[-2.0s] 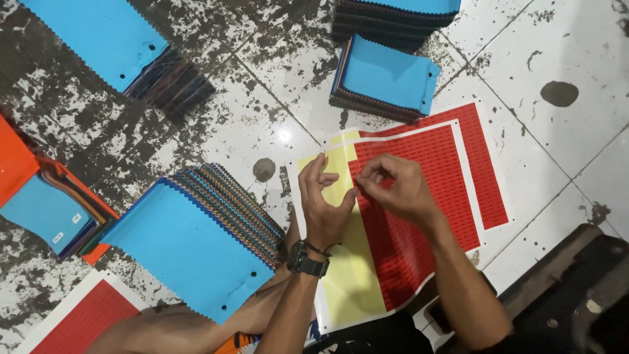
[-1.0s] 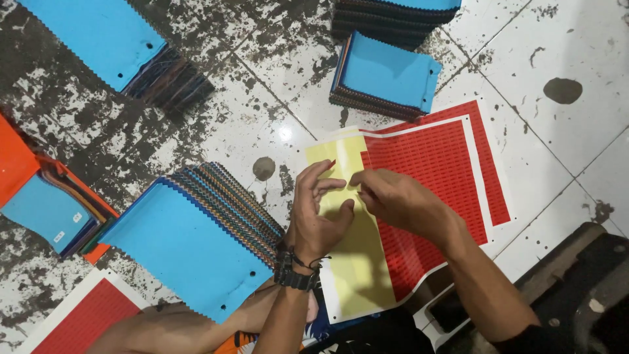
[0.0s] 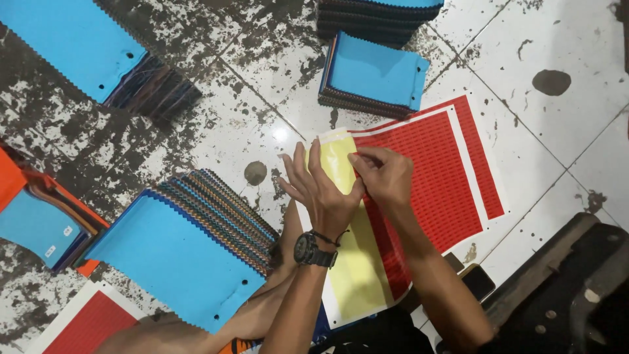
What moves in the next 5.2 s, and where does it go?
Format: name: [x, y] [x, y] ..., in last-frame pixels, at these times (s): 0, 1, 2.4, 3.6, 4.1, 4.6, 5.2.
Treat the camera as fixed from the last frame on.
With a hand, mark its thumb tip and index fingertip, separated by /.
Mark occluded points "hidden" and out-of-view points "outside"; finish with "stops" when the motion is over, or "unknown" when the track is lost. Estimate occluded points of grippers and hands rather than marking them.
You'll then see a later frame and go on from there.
red sticker sheet with yellow backing: [395, 211] [395, 213] [393, 216] [370, 201] stops
small red sticker: hidden hidden [356, 211] [83, 312] [103, 286] [108, 250] [107, 246]
small red sticker: hidden [330, 150] [336, 177] outside [9, 287] hidden hidden
small red sticker: hidden [309, 144] [307, 158] hidden hidden hidden hidden
left hand: [358, 177]/[316, 141] [358, 181]/[327, 155] [352, 217]/[334, 183] [2, 348]/[92, 294] [30, 325]/[98, 283] [117, 278]/[117, 269] [123, 274]/[118, 253]
right hand: [349, 160]/[356, 151] [366, 181]/[372, 176] [360, 221]/[370, 210] [147, 267]/[135, 262] [125, 273]/[130, 268] [118, 250]/[125, 247] [122, 242]/[122, 230]

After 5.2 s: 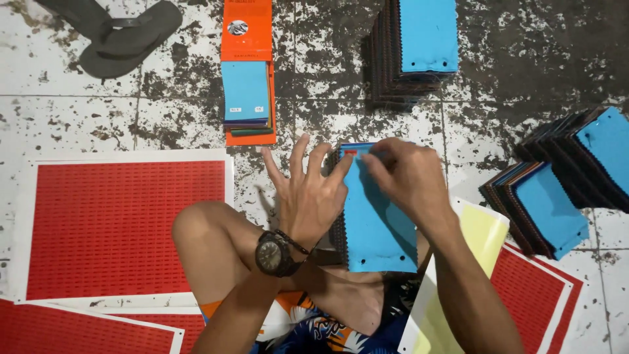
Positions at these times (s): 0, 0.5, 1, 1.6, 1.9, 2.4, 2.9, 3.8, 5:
left hand: [338, 177]/[348, 163] [328, 172]/[336, 148] [335, 184]/[325, 133] [322, 173]/[341, 158] [315, 166]/[344, 158] [327, 165]/[347, 163] [317, 172]/[334, 151] [332, 175]/[330, 138] [325, 163]/[351, 157]
right hand: [365, 160]/[369, 153] [377, 158]/[373, 156] [373, 174]/[368, 164] [367, 163]/[360, 163] [364, 158]/[361, 156] [367, 157]/[373, 148] [371, 165]/[371, 163] [369, 167]/[365, 168] [372, 150]/[368, 140]

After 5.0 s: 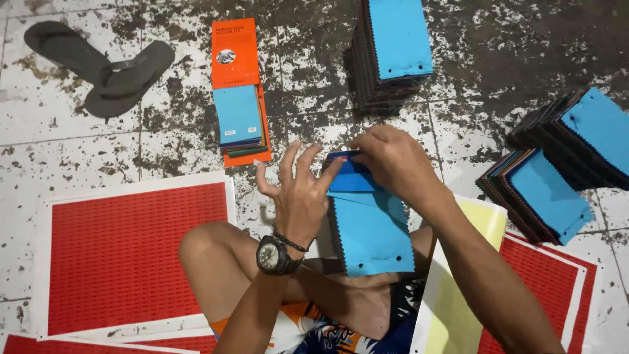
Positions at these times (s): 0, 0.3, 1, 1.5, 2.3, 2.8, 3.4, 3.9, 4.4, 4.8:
small red sticker: hidden hidden [347, 176] [338, 160] [340, 158] hidden hidden hidden hidden hidden
left hand: [313, 173]/[337, 165] [295, 177]/[313, 152] [315, 178]/[315, 145] [309, 179]/[329, 169] [318, 177]/[335, 163] [321, 186]/[324, 168] [312, 163]/[322, 150] [337, 181]/[342, 164] stops
right hand: [357, 157]/[352, 147] [359, 170]/[360, 171] [355, 178]/[353, 181] [350, 160]/[347, 161] [364, 152]/[361, 148] [367, 196]/[366, 183] [376, 171]/[362, 163] [384, 273]/[385, 270] [381, 293]/[377, 287] [377, 296]/[376, 289]

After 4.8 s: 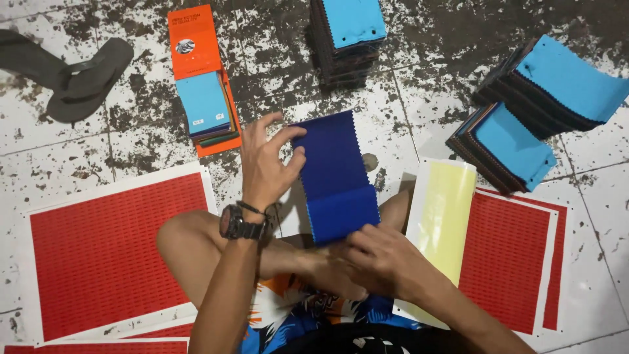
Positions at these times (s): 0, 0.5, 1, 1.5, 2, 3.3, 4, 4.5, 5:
red sticker sheet with yellow backing: [472, 246] [472, 246] [486, 248] [483, 252] [479, 244] [479, 242] [486, 238] [494, 235] [485, 242]
left hand: [300, 147]/[300, 131] [316, 194]/[287, 161] [390, 230]/[385, 214] [470, 228]/[461, 190] [464, 222]/[454, 195] [473, 203]/[458, 170] [475, 203]/[466, 173] [487, 209]/[487, 177] [473, 207]/[467, 168]
right hand: [348, 256]/[346, 249] [362, 186]/[374, 154] [462, 209]/[471, 187] [478, 209]/[475, 197] [455, 194]/[469, 190] [456, 200]/[467, 198] [467, 195]/[474, 195] [493, 213]/[493, 208] [463, 204]/[470, 202]

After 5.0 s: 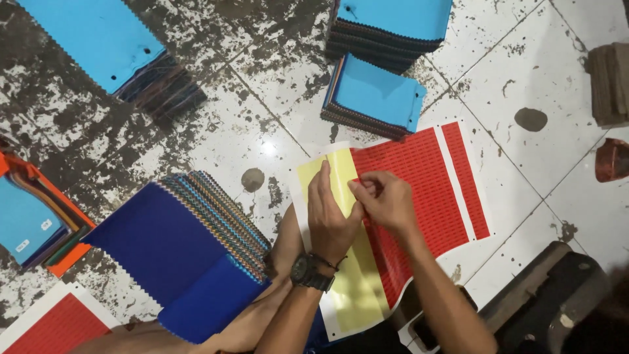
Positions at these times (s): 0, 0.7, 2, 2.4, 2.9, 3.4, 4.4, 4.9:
small red sticker: hidden hidden [347, 198] [342, 184] [335, 165] [344, 176] [329, 167] [334, 167]
small red sticker: [345, 174] [334, 165] [323, 165] [324, 165] [324, 165] [325, 165] [317, 159] [317, 159]
left hand: [355, 195]/[326, 164] [356, 202]/[332, 169] [349, 206]/[320, 172] [355, 203]/[324, 168] [366, 202]/[334, 169] [361, 207]/[337, 177] [355, 206]/[327, 170] [357, 204]/[329, 171]
right hand: [351, 188]/[360, 180] [364, 196]/[368, 188] [351, 200]/[350, 198] [362, 187]/[364, 181] [359, 186]/[364, 183] [373, 202]/[368, 197] [376, 203]/[374, 190] [376, 198]/[377, 198]

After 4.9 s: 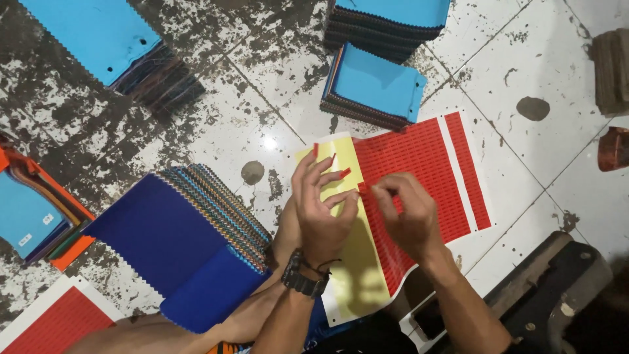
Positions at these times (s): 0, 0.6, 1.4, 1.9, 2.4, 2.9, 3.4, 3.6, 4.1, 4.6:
stack of blue fabric swatches: [179, 246] [179, 246] [179, 246] [179, 246] [179, 246] [184, 252] [186, 251] [189, 252] [192, 254] [178, 262]
small red sticker: [360, 193] [345, 215] [155, 281] [128, 271] [124, 221] [110, 223] [107, 223] [109, 226] [109, 226] hidden
small red sticker: [345, 172] [353, 191] [53, 253] [31, 260] hidden hidden hidden hidden [43, 270] [52, 274]
small red sticker: [333, 157] [341, 168] [10, 278] [4, 282] hidden hidden hidden hidden [5, 274] outside
small red sticker: [316, 149] [327, 159] hidden hidden hidden hidden hidden hidden hidden hidden
left hand: [357, 194]/[328, 161] [336, 197]/[325, 161] [83, 321]/[151, 281] [57, 308]/[114, 278] [53, 299]/[66, 266] [95, 270]/[81, 246] [109, 267]/[94, 238] [70, 289]/[64, 251] [41, 307]/[22, 271] [8, 321]/[22, 261]
right hand: [376, 188]/[377, 189] [347, 222]/[352, 216] [190, 255]/[183, 245] [129, 272]/[128, 268] [113, 228]/[122, 223] [108, 225]/[121, 221] [116, 217]/[94, 205] [111, 209]/[114, 213] [113, 215]/[118, 214] [120, 264]/[106, 252]

